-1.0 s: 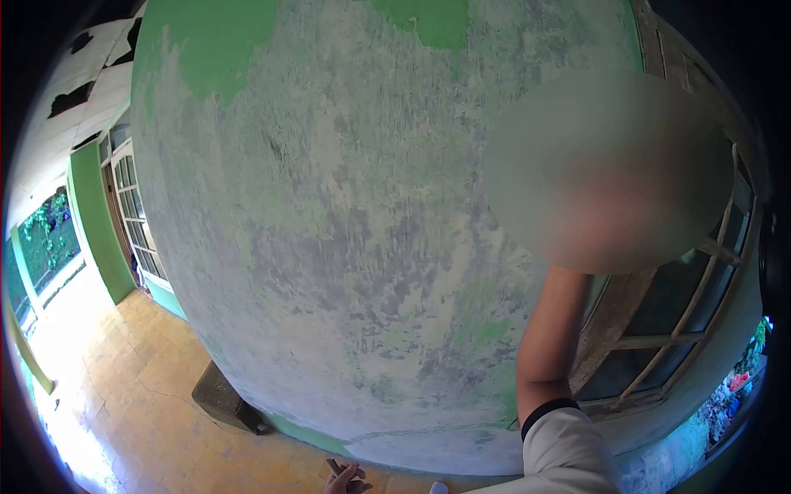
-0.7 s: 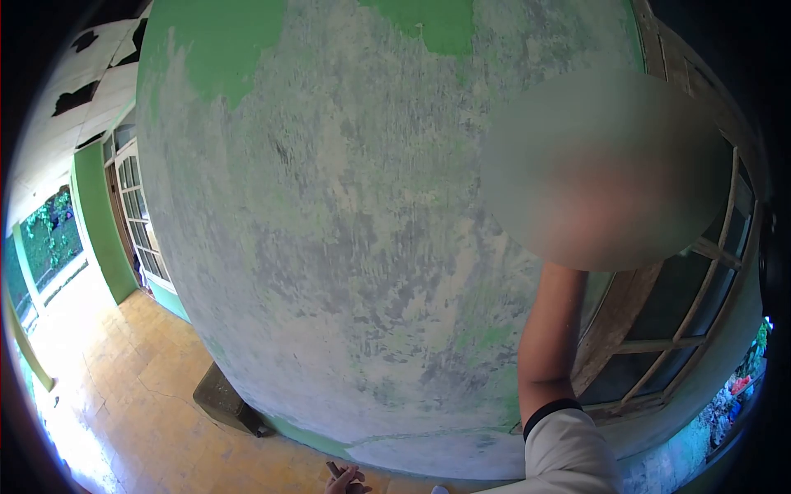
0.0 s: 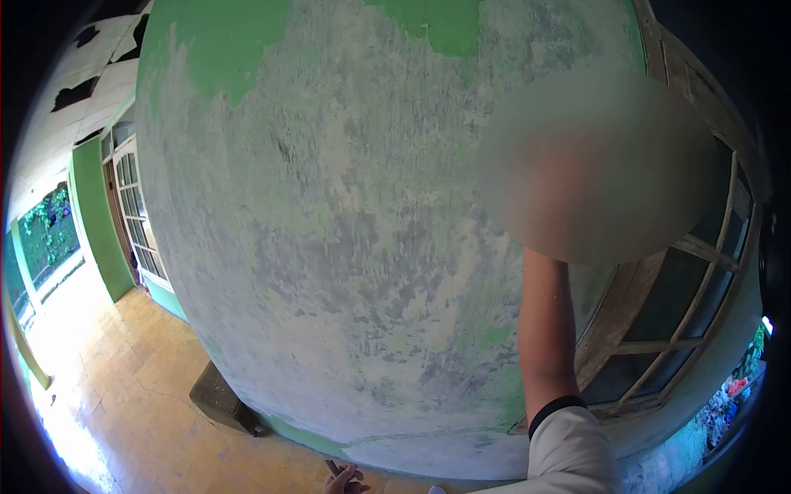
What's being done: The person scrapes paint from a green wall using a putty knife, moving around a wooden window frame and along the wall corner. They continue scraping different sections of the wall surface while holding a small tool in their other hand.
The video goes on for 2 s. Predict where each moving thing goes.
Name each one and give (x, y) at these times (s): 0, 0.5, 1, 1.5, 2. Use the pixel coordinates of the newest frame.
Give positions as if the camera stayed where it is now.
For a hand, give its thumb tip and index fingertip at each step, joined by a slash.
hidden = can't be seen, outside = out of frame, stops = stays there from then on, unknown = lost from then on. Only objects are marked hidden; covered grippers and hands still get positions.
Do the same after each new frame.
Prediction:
wire brush with yellow-green handle: hidden hidden (547, 113) (558, 84) (546, 58)
small dark-handled scraper tool: (335, 471) (326, 470) (318, 473) (316, 472) (311, 474)
left hand: (348, 464)/(353, 470) (340, 464)/(345, 471) (334, 470)/(339, 474) (330, 466)/(335, 473) (324, 469)/(330, 473)
right hand: (595, 132)/(574, 158) (634, 119)/(602, 143) (563, 68)/(545, 106) (581, 42)/(564, 76) (551, 11)/(545, 45)

